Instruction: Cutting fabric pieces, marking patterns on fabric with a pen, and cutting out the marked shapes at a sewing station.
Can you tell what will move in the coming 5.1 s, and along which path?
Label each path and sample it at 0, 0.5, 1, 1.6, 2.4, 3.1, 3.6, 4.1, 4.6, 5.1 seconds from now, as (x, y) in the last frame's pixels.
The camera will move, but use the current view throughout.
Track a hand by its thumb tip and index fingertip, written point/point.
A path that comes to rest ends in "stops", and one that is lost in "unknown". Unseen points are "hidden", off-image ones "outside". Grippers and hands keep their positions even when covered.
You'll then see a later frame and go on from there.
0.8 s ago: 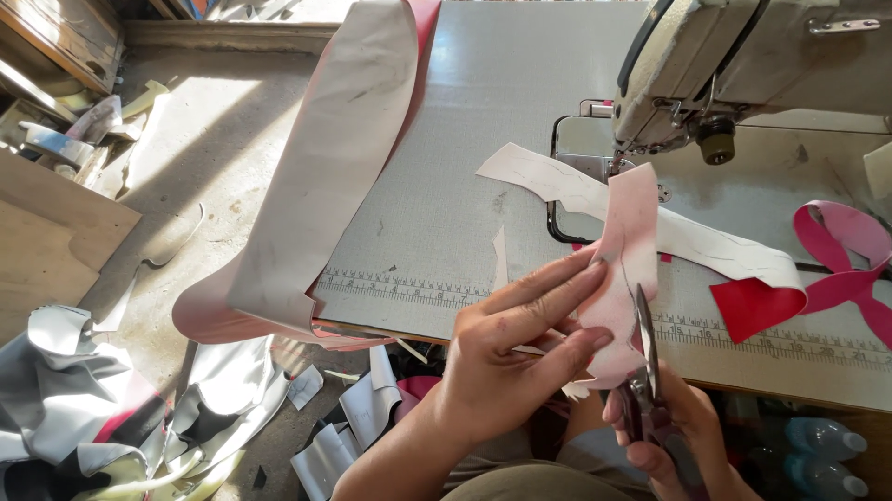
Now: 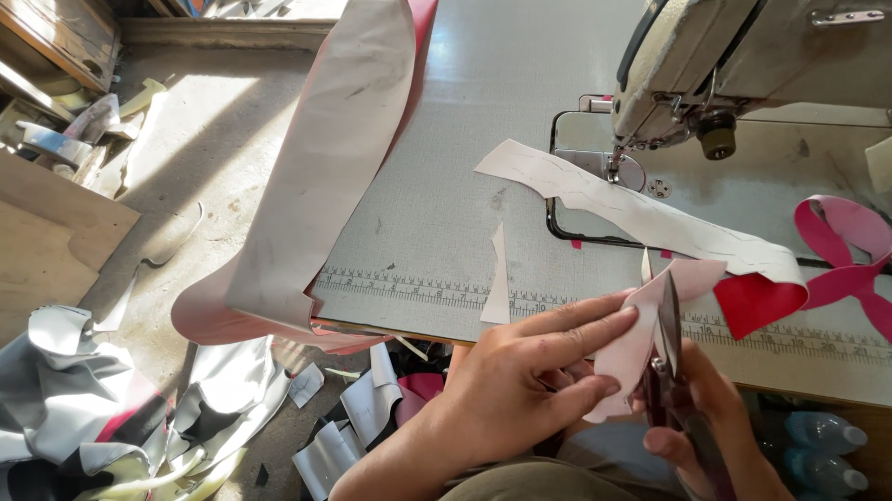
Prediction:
large dark-handled scissors: (669, 379) (741, 328) (752, 357) (708, 369) (607, 383) (651, 375) (843, 387) (732, 347) (730, 350) (731, 363)
red and white fabric piece with petal-shaped ends: (634, 331) (625, 349) (630, 366) (615, 382) (528, 296) (603, 339) (615, 337) (604, 309) (598, 340) (571, 319)
left hand: (608, 380)/(632, 321) (622, 394)/(671, 404) (632, 389)/(630, 355) (602, 357)/(628, 376) (583, 327)/(565, 317) (611, 354)/(602, 343) (526, 302)/(532, 278) (622, 390)/(621, 303) (619, 373)/(633, 350) (597, 355)/(605, 331)
right hand: (651, 438)/(643, 372) (673, 371)/(680, 323) (655, 384)/(704, 329) (634, 394)/(667, 344) (585, 428)/(577, 379) (652, 419)/(609, 374) (752, 406)/(791, 354) (643, 369)/(712, 313) (647, 370)/(701, 327) (651, 385)/(698, 334)

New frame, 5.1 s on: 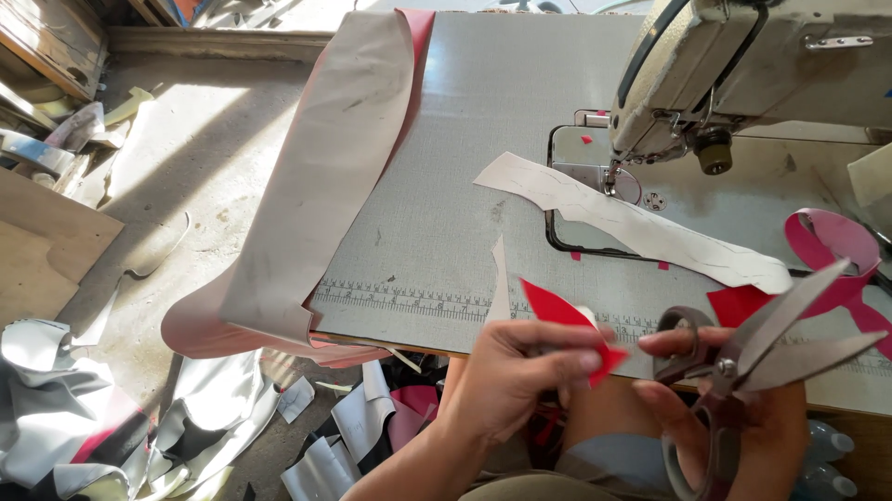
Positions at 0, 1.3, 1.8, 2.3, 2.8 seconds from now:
large dark-handled scissors: (725, 370) (631, 388) (872, 381) outside (801, 359)
red and white fabric piece with petal-shaped ends: (571, 328) (580, 348) (744, 344) (871, 255) outside
long white and red fabric strip with pen markings: (648, 234) (648, 234) (648, 234) (631, 230) (612, 343)
left hand: (595, 364)/(602, 340) (619, 373)/(590, 362) (700, 394)/(711, 316) (722, 258)/(722, 250) (595, 289)/(593, 257)
right hand: (648, 393)/(692, 342) (636, 433)/(602, 359) (796, 355)/(860, 319) outside (795, 397)/(759, 348)

